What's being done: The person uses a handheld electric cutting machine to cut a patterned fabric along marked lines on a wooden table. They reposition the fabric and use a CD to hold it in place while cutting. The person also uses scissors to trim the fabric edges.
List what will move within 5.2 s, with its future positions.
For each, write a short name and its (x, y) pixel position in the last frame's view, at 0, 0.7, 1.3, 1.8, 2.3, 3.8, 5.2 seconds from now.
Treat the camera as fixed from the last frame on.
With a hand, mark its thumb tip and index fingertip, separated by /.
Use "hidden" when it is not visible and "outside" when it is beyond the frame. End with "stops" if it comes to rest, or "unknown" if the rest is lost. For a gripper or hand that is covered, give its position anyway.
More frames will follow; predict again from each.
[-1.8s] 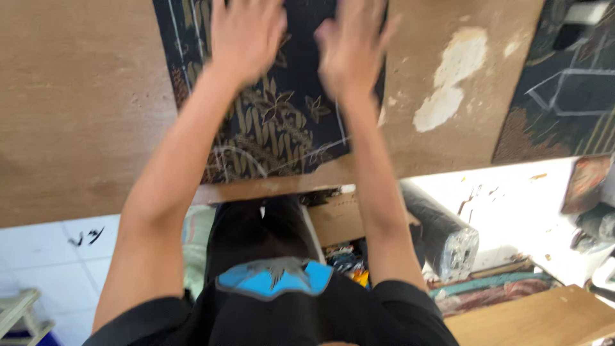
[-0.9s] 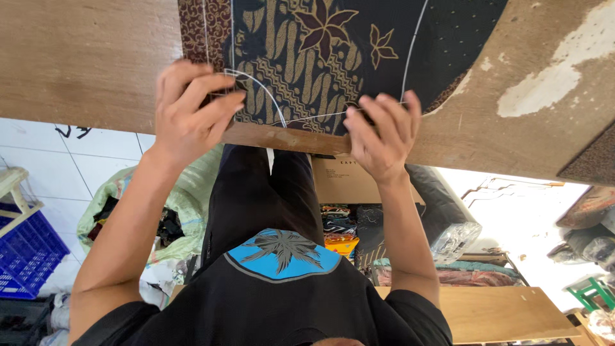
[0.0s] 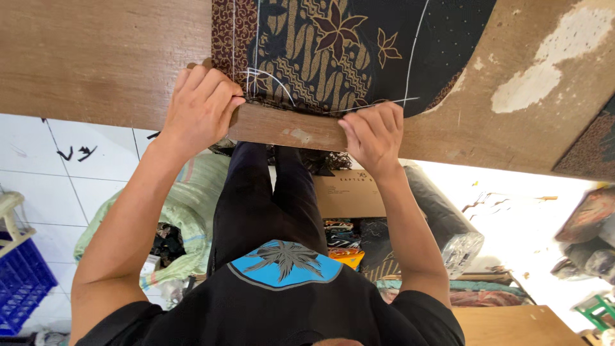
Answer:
dark batik fabric panel with chalk lines: (341, 53) outside outside stops
left hand: (243, 98)/(236, 94) (242, 110)/(238, 99) outside outside outside outside outside
right hand: (340, 116)/(347, 117) (334, 118)/(346, 114) outside outside outside outside outside

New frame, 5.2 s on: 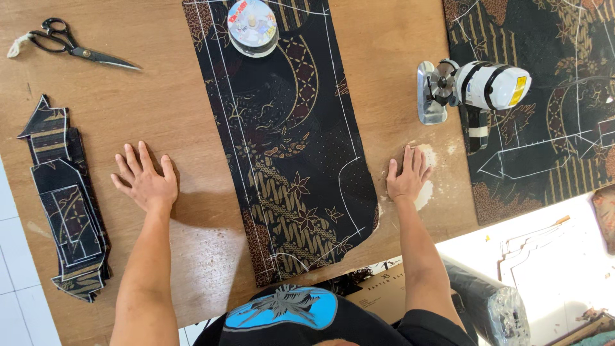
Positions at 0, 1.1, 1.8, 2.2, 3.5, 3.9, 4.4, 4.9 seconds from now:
left hand: (166, 157)/(140, 142) outside (263, 153)/(265, 137) (202, 198)/(199, 187) (240, 270)/(288, 287) (215, 215)/(223, 229) (219, 224)/(217, 225) (256, 125)/(246, 102)
right hand: (392, 159)/(408, 145) (384, 148)/(399, 133) (382, 146)/(397, 131) (383, 145)/(398, 130) (384, 141)/(400, 127) (395, 148)/(410, 134) (394, 146)/(409, 131) (392, 136)/(405, 121)

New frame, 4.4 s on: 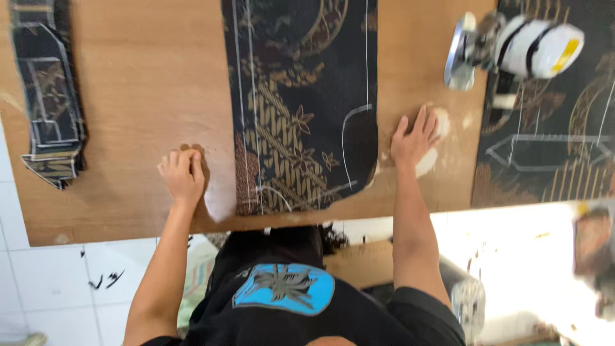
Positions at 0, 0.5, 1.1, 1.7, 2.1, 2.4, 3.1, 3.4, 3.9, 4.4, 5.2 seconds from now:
left hand: (197, 155)/(194, 155) (262, 52)/(256, 19) outside outside outside outside outside outside outside (192, 119)/(181, 93) (244, 297)/(245, 290)
right hand: (402, 120)/(423, 107) (403, 108)/(423, 95) (404, 113)/(426, 101) (401, 110)/(421, 98) (400, 108)/(419, 95) (397, 108)/(417, 97) (399, 105)/(419, 94) (399, 105)/(419, 93) (399, 101)/(419, 89) (399, 102)/(419, 90) (321, 274)/(320, 275)

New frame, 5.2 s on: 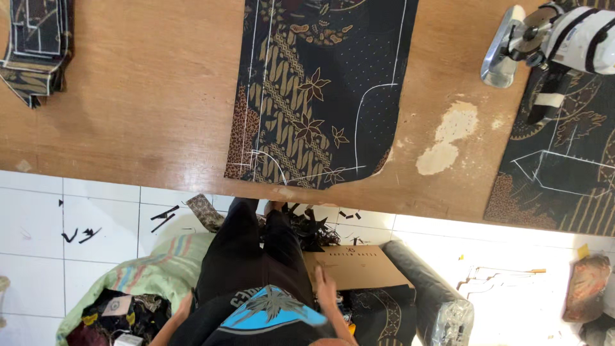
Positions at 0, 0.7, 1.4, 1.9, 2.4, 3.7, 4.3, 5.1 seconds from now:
dark batik fabric panel with chalk lines: (322, 77) (322, 77) (331, 162) (330, 160) (330, 159) (332, 157) stops
left hand: (222, 265)/(225, 258) (232, 186)/(228, 184) (242, 174)/(231, 171) (237, 178)/(239, 172) (239, 175)/(231, 172) (238, 179)/(230, 174) (232, 177)/(238, 174) (233, 176)/(235, 173)
right hand: (306, 259)/(304, 259) (317, 200)/(318, 198) (304, 193)/(306, 181) (317, 187)/(307, 181) (311, 183)/(308, 180) (314, 188)/(308, 183) stops

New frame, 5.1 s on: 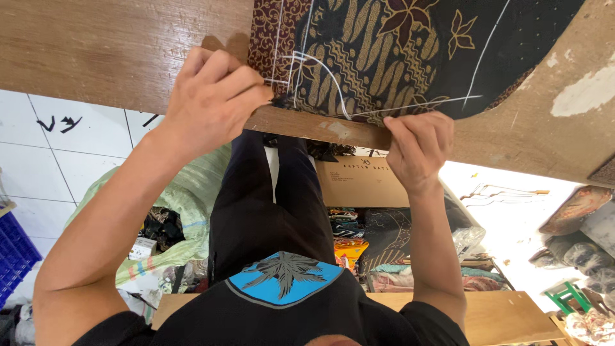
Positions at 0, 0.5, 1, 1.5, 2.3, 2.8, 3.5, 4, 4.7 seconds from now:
left hand: (258, 96)/(264, 92) (269, 91)/(251, 88) (267, 102)/(264, 95) (270, 90)/(252, 87) (263, 100)/(264, 92) (271, 101)/(263, 94) (262, 96)/(266, 92) (272, 95)/(256, 92) (260, 101)/(273, 100)
right hand: (394, 118)/(387, 114) (374, 122)/(386, 116) (391, 120)/(382, 117) (375, 111)/(383, 114) (397, 118)/(393, 116) (390, 115)/(389, 114) (393, 115)/(384, 113) (376, 118)/(384, 113) (394, 118)/(382, 113)

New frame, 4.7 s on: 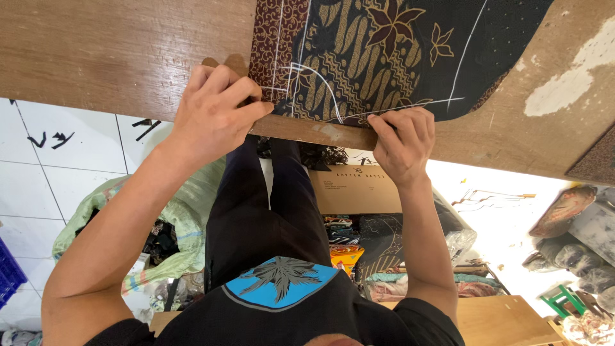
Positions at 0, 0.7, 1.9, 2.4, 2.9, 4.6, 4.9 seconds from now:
dark batik fabric panel with chalk lines: (382, 58) (388, 47) outside stops
left hand: (255, 108)/(268, 107) (270, 99)/(263, 92) outside outside (364, 0)/outside (413, 10)/outside (408, 22)/outside
right hand: (384, 122)/(373, 117) (370, 103)/(379, 111) outside (463, 24)/outside (464, 29)/(520, 3) outside outside

